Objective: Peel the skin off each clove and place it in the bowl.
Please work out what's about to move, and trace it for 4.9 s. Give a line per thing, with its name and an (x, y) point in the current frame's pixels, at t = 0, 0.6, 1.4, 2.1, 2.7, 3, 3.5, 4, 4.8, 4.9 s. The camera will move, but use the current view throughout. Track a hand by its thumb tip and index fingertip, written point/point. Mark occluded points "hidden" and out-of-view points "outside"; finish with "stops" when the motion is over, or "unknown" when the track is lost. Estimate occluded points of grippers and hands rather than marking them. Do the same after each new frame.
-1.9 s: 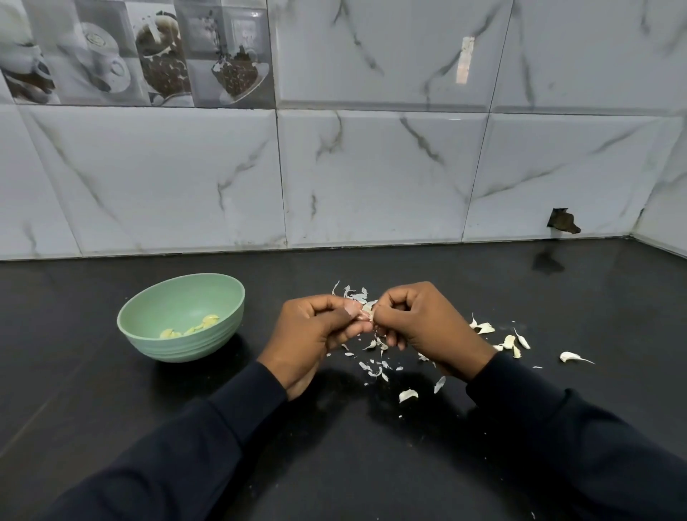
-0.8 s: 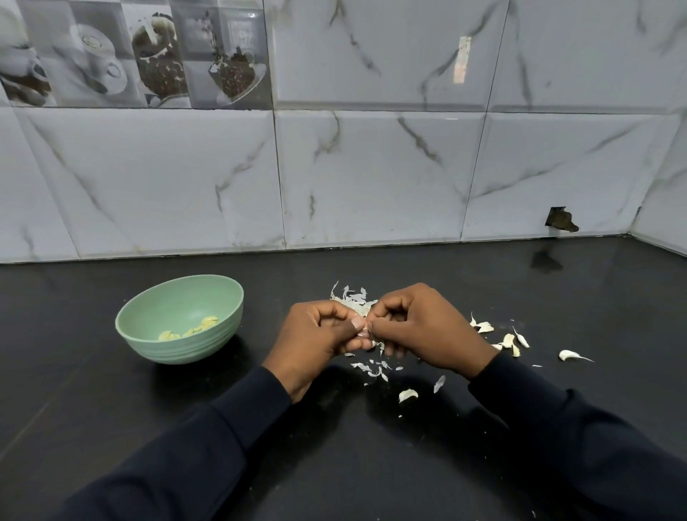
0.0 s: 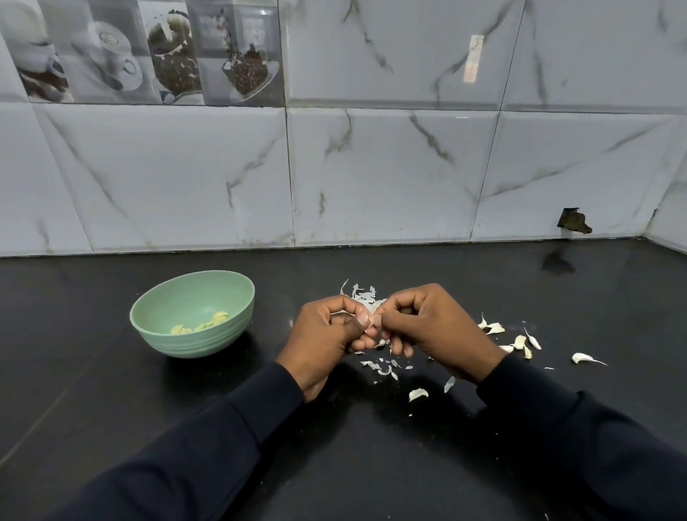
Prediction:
small garlic clove: (371, 320) (376, 313) (375, 310) (374, 314) (375, 317) (374, 317) (384, 328) (382, 320) (376, 313) (375, 312)
left hand: (368, 319)/(370, 323) (372, 314)/(373, 317) (373, 312)/(377, 304) (363, 315)/(368, 316) (366, 317)/(370, 309) (372, 321)/(370, 313) (374, 328)/(381, 324) (371, 322)/(376, 323) (369, 322)/(371, 322) (368, 320)/(370, 322)
right hand: (379, 317)/(381, 331) (375, 312)/(385, 326) (377, 308)/(385, 321) (382, 311)/(381, 323) (385, 314)/(383, 316) (382, 319)/(381, 329) (392, 326)/(390, 342) (387, 327)/(388, 338) (383, 319)/(384, 330) (383, 316)/(385, 331)

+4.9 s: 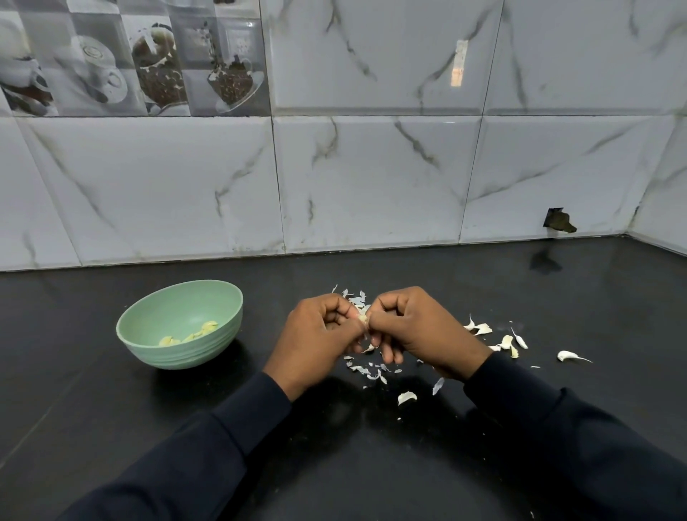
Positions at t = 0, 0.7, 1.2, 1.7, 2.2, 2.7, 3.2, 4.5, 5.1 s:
small garlic clove: (363, 317) (349, 319) (358, 318) (265, 261) hidden hidden hidden hidden hidden
plump garlic clove: (495, 348) (495, 348) (495, 348) (495, 348) (495, 348) (495, 348) (495, 347) (355, 310) (365, 320)
left hand: (356, 325)/(357, 327) (344, 316)/(350, 321) (355, 319)/(362, 325) (340, 331)/(341, 340) (336, 333)/(335, 341) (347, 336)/(348, 338) (348, 334)/(346, 343) (358, 316)/(355, 312) (360, 326)/(363, 327)
right hand: (371, 321)/(373, 336) (380, 326)/(367, 323) (361, 319)/(356, 311) (272, 261)/(261, 259) (201, 271)/(193, 279) (433, 275)/(426, 274) (489, 345)/(492, 347) (361, 310)/(363, 318) (371, 319)/(377, 332)

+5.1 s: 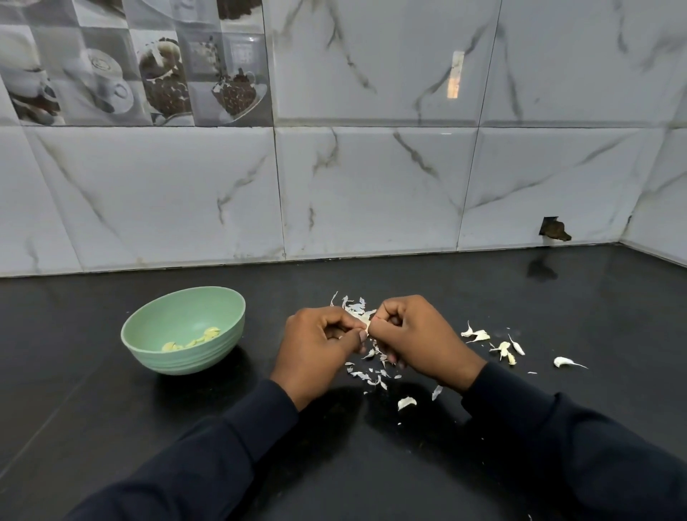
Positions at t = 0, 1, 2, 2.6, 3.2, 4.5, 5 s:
plump garlic clove: (366, 327) (354, 318) (366, 326) (357, 324) (358, 323) (366, 317) (368, 317)
left hand: (360, 333)/(364, 333) (352, 316)/(355, 316) (364, 330)/(366, 335) (353, 316)/(359, 317) (353, 312)/(363, 315) (365, 325)/(362, 321) (358, 317)/(366, 306)
right hand: (371, 326)/(377, 338) (370, 320)/(380, 343) (368, 325)/(374, 296) (360, 326)/(365, 311) (362, 333)/(366, 329) (369, 315)/(368, 329) (369, 316)/(378, 328)

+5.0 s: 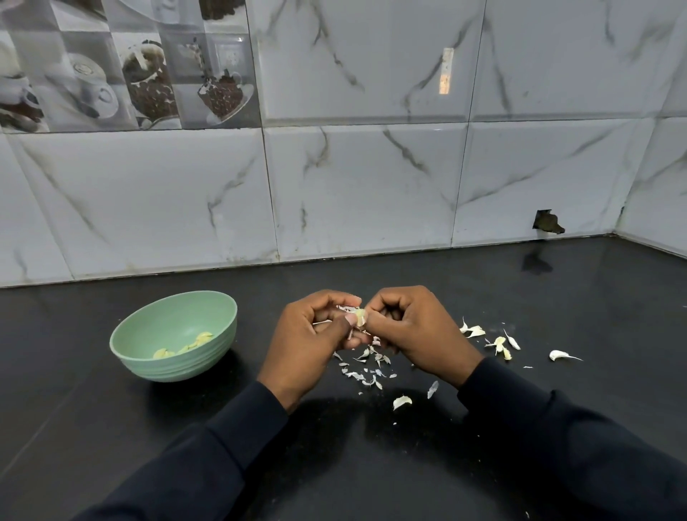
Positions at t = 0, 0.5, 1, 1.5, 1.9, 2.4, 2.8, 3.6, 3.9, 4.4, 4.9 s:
left hand: (351, 317)/(358, 306) (353, 317)/(355, 311) (359, 317)/(361, 313) (351, 326)/(352, 324) (344, 319)/(353, 317) (341, 312)/(351, 304) (344, 314)/(346, 309) (347, 316)/(348, 315) (358, 322)/(358, 324) (348, 319)/(359, 329) (354, 331)/(358, 334)
right hand: (362, 315)/(371, 328) (353, 314)/(368, 326) (355, 315)/(370, 329) (352, 325)/(364, 337) (358, 319)/(369, 331) (364, 314)/(390, 331) (369, 326)/(377, 332) (362, 316)/(357, 320) (364, 311)/(363, 318) (358, 316)/(365, 325) (359, 317)/(361, 326)

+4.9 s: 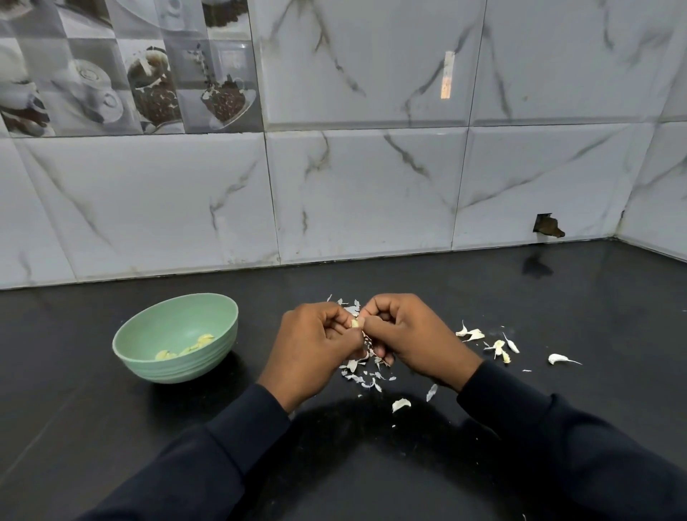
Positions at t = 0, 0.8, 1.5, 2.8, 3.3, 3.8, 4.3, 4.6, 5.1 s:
plump garlic clove: (357, 323) (334, 319) (333, 316) hidden hidden hidden hidden hidden hidden
garlic clove with thin stem: (463, 332) (463, 332) (463, 332) (463, 332) (457, 328) (443, 333) (347, 322) (357, 329) (361, 323)
left hand: (354, 334)/(357, 337) (334, 316)/(346, 318) (331, 312)/(327, 306) (347, 325)/(350, 330) (344, 331)/(347, 340) (343, 321)/(340, 308) (349, 326)/(350, 320) (352, 332)/(355, 333) (356, 325)/(357, 323)
right hand: (359, 320)/(361, 329) (369, 334)/(378, 337) (356, 319)/(345, 299) (471, 324)/(476, 324) (470, 326)/(467, 326) (452, 318)/(445, 305) (358, 320)/(355, 322) (362, 328)/(366, 338) (367, 322)/(368, 334)

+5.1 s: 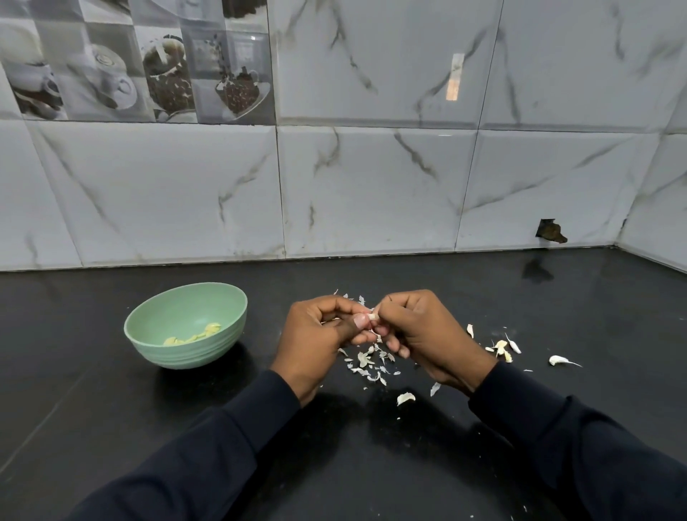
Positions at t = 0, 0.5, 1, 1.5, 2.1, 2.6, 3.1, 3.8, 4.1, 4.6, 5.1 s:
garlic clove with thin stem: (371, 317) (368, 317) (360, 313) (369, 316) (369, 312) (362, 305) (371, 311) (369, 313) (370, 311) (367, 310) (376, 311)
left hand: (364, 319)/(365, 317) (363, 326)/(362, 330) (354, 313)/(360, 312) (367, 322)/(366, 328) (365, 312)/(374, 318) (353, 306)/(366, 317) (365, 316)/(378, 309) (365, 310)/(371, 315) (362, 302)/(369, 306) (367, 311)/(369, 315) (373, 314)/(374, 313)
right hand: (375, 316)/(376, 328) (376, 315)/(384, 331) (369, 315)/(382, 333) (375, 318)/(369, 293) (378, 316)/(386, 303) (381, 303)/(377, 314) (375, 312)/(371, 317) (368, 310)/(376, 327) (384, 310)/(390, 327) (372, 313)/(370, 314) (375, 311)/(378, 319)

